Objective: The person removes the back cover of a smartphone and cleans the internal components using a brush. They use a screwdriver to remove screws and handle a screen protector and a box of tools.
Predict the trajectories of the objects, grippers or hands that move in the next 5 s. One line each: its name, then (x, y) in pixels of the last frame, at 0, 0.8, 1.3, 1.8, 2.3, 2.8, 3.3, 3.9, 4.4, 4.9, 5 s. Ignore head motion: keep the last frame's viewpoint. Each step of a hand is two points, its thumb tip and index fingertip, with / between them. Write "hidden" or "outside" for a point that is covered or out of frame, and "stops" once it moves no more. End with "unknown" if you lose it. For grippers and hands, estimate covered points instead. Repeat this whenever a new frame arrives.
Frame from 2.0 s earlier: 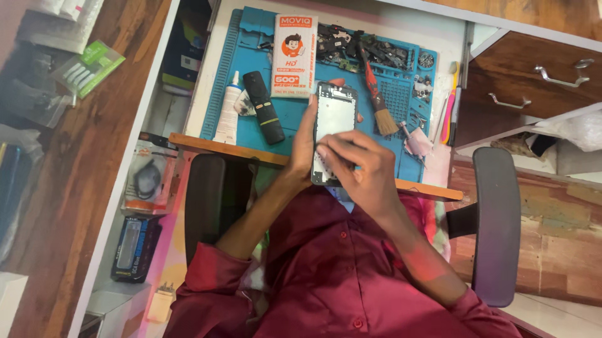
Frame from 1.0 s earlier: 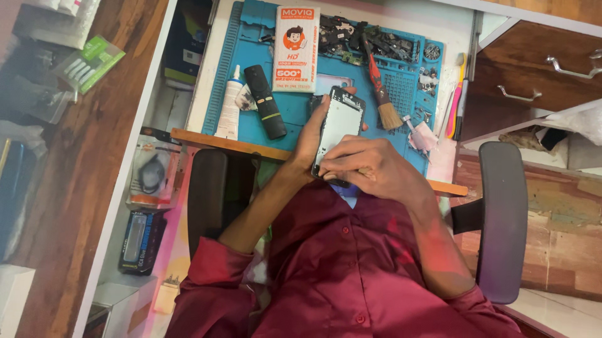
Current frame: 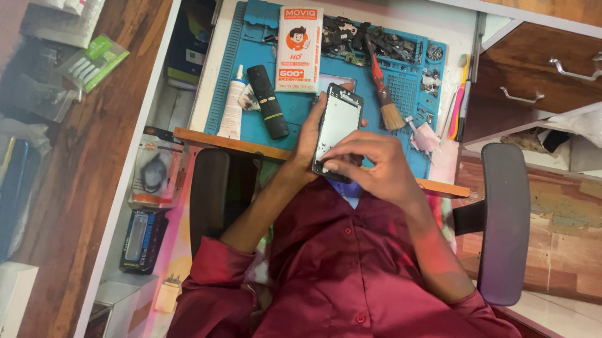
smartphone chassis: (338, 131) (327, 123) (330, 122) (334, 128) (342, 130) (340, 132) (335, 117) (333, 127) (317, 113) (316, 110) (312, 109)
red-handled paintbrush: (380, 86) (380, 86) (387, 74) (375, 126) (388, 97) (414, 94) (360, 136) (362, 143) (392, 143) (374, 159) (374, 148)
left hand: (321, 91)/(350, 87) (303, 86)/(332, 69) (305, 87)/(334, 69) (323, 112)/(345, 86) (320, 93)/(360, 96) (326, 93)/(350, 69) (314, 87)/(333, 56) (311, 90)/(337, 59) (282, 80)/(322, 60) (283, 83)/(308, 58) (276, 78)/(302, 50)
right hand: (331, 166)/(330, 156) (400, 99)/(407, 94) (386, 99)/(385, 92) (345, 132)/(341, 121) (360, 93)/(360, 77) (410, 97)/(400, 81) (347, 140)/(348, 129) (339, 119)/(323, 102) (378, 138)/(366, 131) (334, 159)/(324, 154) (363, 144)/(348, 133)

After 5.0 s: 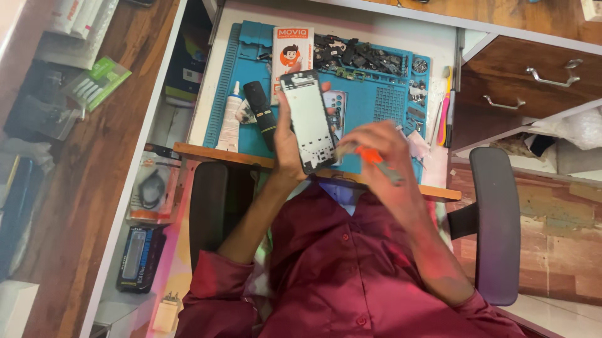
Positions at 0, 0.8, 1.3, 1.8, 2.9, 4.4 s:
smartphone chassis: (309, 121) (276, 115) (284, 117) (286, 114) (298, 154) (244, 92)
red-handled paintbrush: (369, 156) (393, 107) stops
white and orange MOVIQ box: (292, 61) (292, 61) (299, 58) (360, 73) (305, 107) (297, 94)
replacement phone screen with flex cable: hidden hidden hidden hidden (358, 148) (384, 126)
left hand: (273, 94)/(297, 67) (236, 94)/(251, 71) (253, 92)/(243, 76) (325, 117)/(292, 67) (306, 129)/(293, 84) (265, 78)/(255, 61)
right hand: (359, 153)/(344, 142) (336, 93)/(354, 89) (308, 58)/(319, 62) (362, 100)/(364, 81) (374, 140)/(356, 125) (441, 112)/(423, 111)

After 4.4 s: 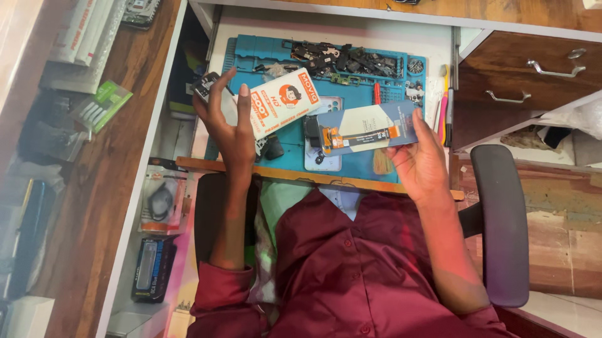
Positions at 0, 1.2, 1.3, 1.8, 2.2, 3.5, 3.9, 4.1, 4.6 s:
smartphone chassis: (226, 105) (318, 139) (316, 139) (307, 135) (275, 123) (303, 138) (312, 159) (300, 157) (313, 132)
white and orange MOVIQ box: (277, 103) (253, 108) stops
replacement phone screen with flex cable: (367, 128) (370, 112) (367, 105) (365, 96) (372, 100) (422, 105) (385, 109) (378, 113) (369, 121)
left hand: (244, 91)/(234, 75) (337, 139)/(333, 145) (334, 134)/(333, 141) (323, 124)/(327, 127) (259, 104)/(231, 75) (282, 112)/(282, 89) (298, 118)/(318, 104) (289, 110)/(324, 107) (256, 108)/(319, 102)
right hand: (421, 110)/(404, 110) (426, 64)/(392, 63) (418, 77)/(380, 72) (394, 100)/(352, 87) (398, 117)/(350, 93) (452, 119)/(409, 89) (421, 114)/(372, 99) (415, 109)/(363, 98) (402, 119)/(359, 112)

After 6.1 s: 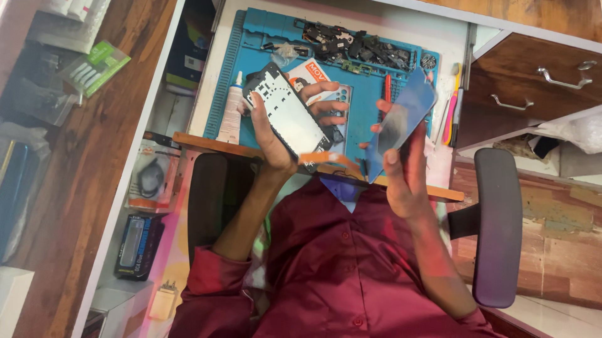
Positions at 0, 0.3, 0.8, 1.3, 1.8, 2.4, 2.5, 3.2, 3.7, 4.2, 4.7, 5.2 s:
smartphone chassis: (287, 113) (280, 112) (286, 113) (281, 114) (279, 114) (273, 110) (272, 110) (296, 115) (306, 119) (301, 117) (308, 119) (310, 121)
replacement phone screen with flex cable: (402, 124) (400, 130) (406, 130) (423, 130) (395, 142) (397, 138) (397, 138) (396, 127) (377, 126) (373, 127) (365, 122) (358, 121)
left hand: (248, 98)/(321, 80) (242, 97)/(304, 72) (261, 98)/(307, 73) (245, 94)/(301, 76) (237, 93)/(286, 76) (240, 94)/(275, 72) (240, 94)/(270, 70) (298, 106)/(294, 77) (318, 116)/(305, 77) (311, 109)/(298, 75) (327, 122)/(307, 79) (330, 124)/(308, 79)
right hand: (389, 150)/(399, 105) (381, 162)/(407, 109) (388, 159)/(416, 113) (406, 156)/(443, 117) (374, 167)/(410, 123) (379, 163)/(416, 118) (380, 163)/(416, 118) (375, 158)/(412, 113) (358, 152)/(395, 96) (351, 160)/(389, 97) (348, 151)/(384, 90) (342, 148)/(374, 89)

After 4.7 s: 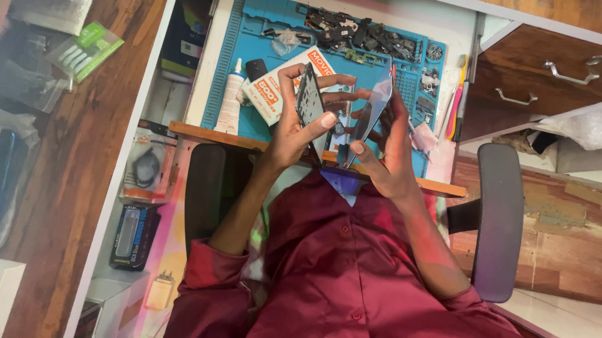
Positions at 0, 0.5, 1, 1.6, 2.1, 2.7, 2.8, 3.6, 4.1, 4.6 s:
smartphone chassis: (311, 113) (313, 114) (316, 115) (313, 114) (315, 116) (311, 134) (308, 134) (320, 132) (309, 125) (313, 124)
replacement phone screen with flex cable: (370, 116) (362, 115) (359, 112) (325, 113) (322, 116) (313, 133) (309, 133) (320, 132) (307, 125) (311, 124)
left hand: (331, 115)/(311, 70) (334, 118)/(312, 70) (333, 130)/(311, 72) (325, 167)/(337, 69) (338, 170)/(341, 71) (299, 121)/(336, 68) (296, 121)/(336, 68) (299, 93)/(318, 79) (267, 83)/(287, 60) (269, 82)/(289, 57)
right hand: (352, 146)/(390, 84) (345, 143)/(379, 83) (339, 147)/(377, 80) (321, 169)/(341, 96) (322, 166)/(336, 99) (330, 152)/(343, 104) (343, 147)/(347, 115) (348, 145)/(356, 128) (336, 171)/(341, 150) (345, 162)/(344, 150)

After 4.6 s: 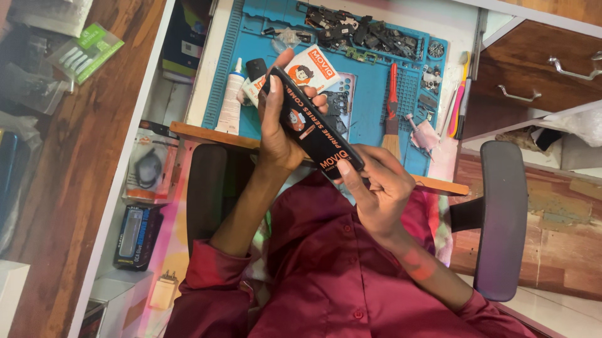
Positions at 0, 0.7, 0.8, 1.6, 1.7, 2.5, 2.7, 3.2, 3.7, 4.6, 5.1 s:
smartphone chassis: (312, 124) (318, 127) (316, 131) (310, 116) (307, 115) (306, 113) (307, 113) (288, 108) (294, 108) (288, 107) (297, 107)
pink and yellow toothbrush: (459, 94) (459, 94) (459, 94) (459, 94) (459, 94) (459, 94) (459, 94) (459, 94) (449, 96) (346, 147) (327, 147)
left hand: (268, 82)/(288, 57) (267, 82)/(289, 76) (269, 83)/(288, 76) (295, 89)/(326, 87) (291, 87)/(323, 84) (286, 85)/(324, 83) (284, 83)/(328, 81) (260, 80)/(304, 68) (267, 81)/(310, 70) (262, 80)/(299, 71) (275, 80)/(317, 80)
right hand: (344, 162)/(343, 150) (343, 167)/(352, 150) (338, 166)/(346, 152) (322, 165)/(332, 135) (324, 165)/(329, 138) (324, 161)/(327, 144) (367, 131)/(369, 123) (421, 119)/(423, 110) (446, 108)/(456, 108) (381, 147)/(360, 136) (362, 147)/(347, 145)

